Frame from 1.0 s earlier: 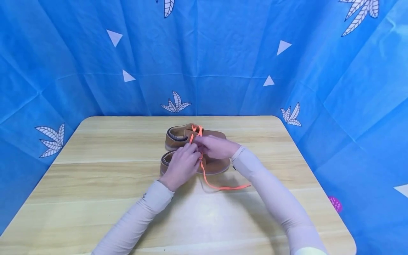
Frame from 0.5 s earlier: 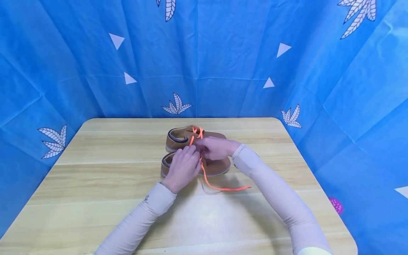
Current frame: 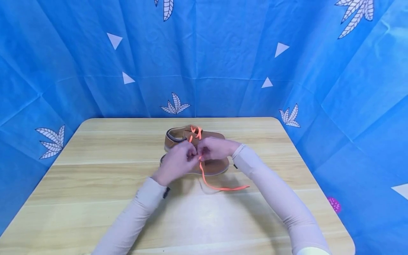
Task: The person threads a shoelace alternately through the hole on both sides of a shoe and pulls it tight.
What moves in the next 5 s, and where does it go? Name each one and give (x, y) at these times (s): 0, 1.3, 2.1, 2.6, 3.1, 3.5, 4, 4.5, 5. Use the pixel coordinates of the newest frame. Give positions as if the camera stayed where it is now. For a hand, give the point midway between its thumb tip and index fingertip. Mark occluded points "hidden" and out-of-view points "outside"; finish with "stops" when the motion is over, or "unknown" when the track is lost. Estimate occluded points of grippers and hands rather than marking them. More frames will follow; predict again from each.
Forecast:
orange shoelace: (203, 172) (202, 169) (202, 163) (200, 162) (199, 162) (198, 162) (199, 161) (201, 165) (205, 170)
left hand: (191, 156) (184, 159) (176, 149) (165, 145) (150, 143) (148, 152) (153, 153) (169, 145) (186, 152)
right hand: (197, 160) (196, 163) (203, 157) (206, 164) (207, 165) (207, 165) (208, 164) (205, 178) (205, 175)

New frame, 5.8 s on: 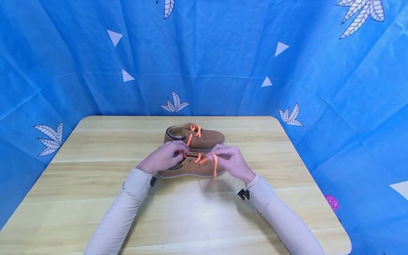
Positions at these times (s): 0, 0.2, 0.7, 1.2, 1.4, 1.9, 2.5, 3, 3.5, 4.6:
orange shoelace: (207, 159) (206, 166) (200, 173) (206, 168) (208, 157) (205, 153) (202, 152) (200, 150) (200, 150) (204, 159)
left hand: (184, 156) (185, 157) (193, 165) (187, 156) (187, 156) (186, 156) (186, 158) (186, 158) (186, 158) (185, 154)
right hand: (206, 160) (203, 173) (200, 186) (207, 162) (210, 144) (195, 123) (179, 129) (182, 119) (182, 112) (196, 137)

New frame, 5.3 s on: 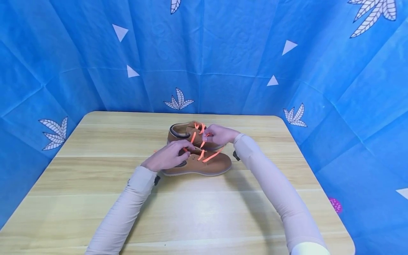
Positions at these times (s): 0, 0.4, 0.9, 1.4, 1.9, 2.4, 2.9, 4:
left hand: (190, 153) (189, 153) (193, 159) (200, 163) (202, 159) (204, 158) (203, 160) (198, 154)
right hand: (203, 142) (200, 146) (199, 148) (198, 149) (199, 149) (198, 144) (199, 150) (210, 165)

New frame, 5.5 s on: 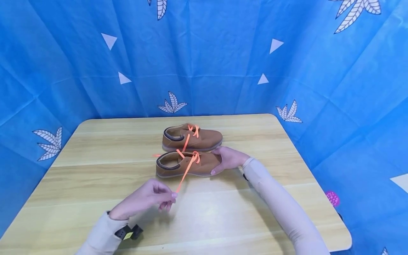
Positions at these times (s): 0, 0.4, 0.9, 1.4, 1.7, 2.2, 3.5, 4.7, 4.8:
orange shoelace: (191, 162) (191, 164) (194, 159) (193, 160) (192, 161) (191, 161) (191, 164) (187, 168) (185, 168)
left hand: (172, 202) (175, 205) (189, 169) (184, 169) (182, 168) (185, 170) (184, 185) (182, 176) (179, 175)
right hand: (205, 166) (205, 165) (192, 148) (190, 153) (194, 153) (194, 153) (204, 164) (177, 168) (178, 169)

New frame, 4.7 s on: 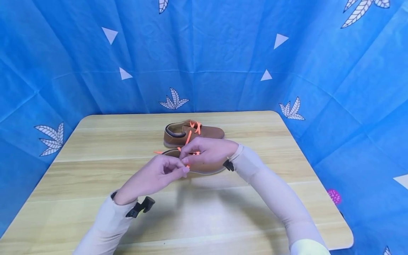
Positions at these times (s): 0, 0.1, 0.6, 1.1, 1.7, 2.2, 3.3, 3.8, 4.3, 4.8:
orange shoelace: (189, 166) (186, 166) (194, 153) (196, 153) (195, 157) (195, 157) (192, 152) (186, 164) stops
left hand: (183, 174) (181, 172) (173, 147) (183, 163) (183, 163) (181, 162) (184, 173) (171, 213) (167, 205) (182, 175)
right hand: (179, 165) (180, 167) (182, 143) (185, 141) (186, 154) (186, 155) (204, 162) (205, 161) (205, 161) (188, 150)

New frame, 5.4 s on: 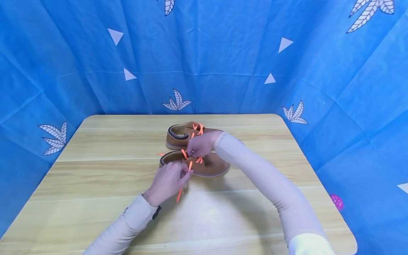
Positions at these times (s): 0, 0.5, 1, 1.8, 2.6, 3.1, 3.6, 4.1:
left hand: (186, 176) (185, 178) (184, 179) (186, 174) (181, 174) (178, 180) (175, 186) (172, 164)
right hand: (194, 157) (188, 148) (196, 158) (194, 159) (192, 158) (207, 163) (208, 165) (181, 154)

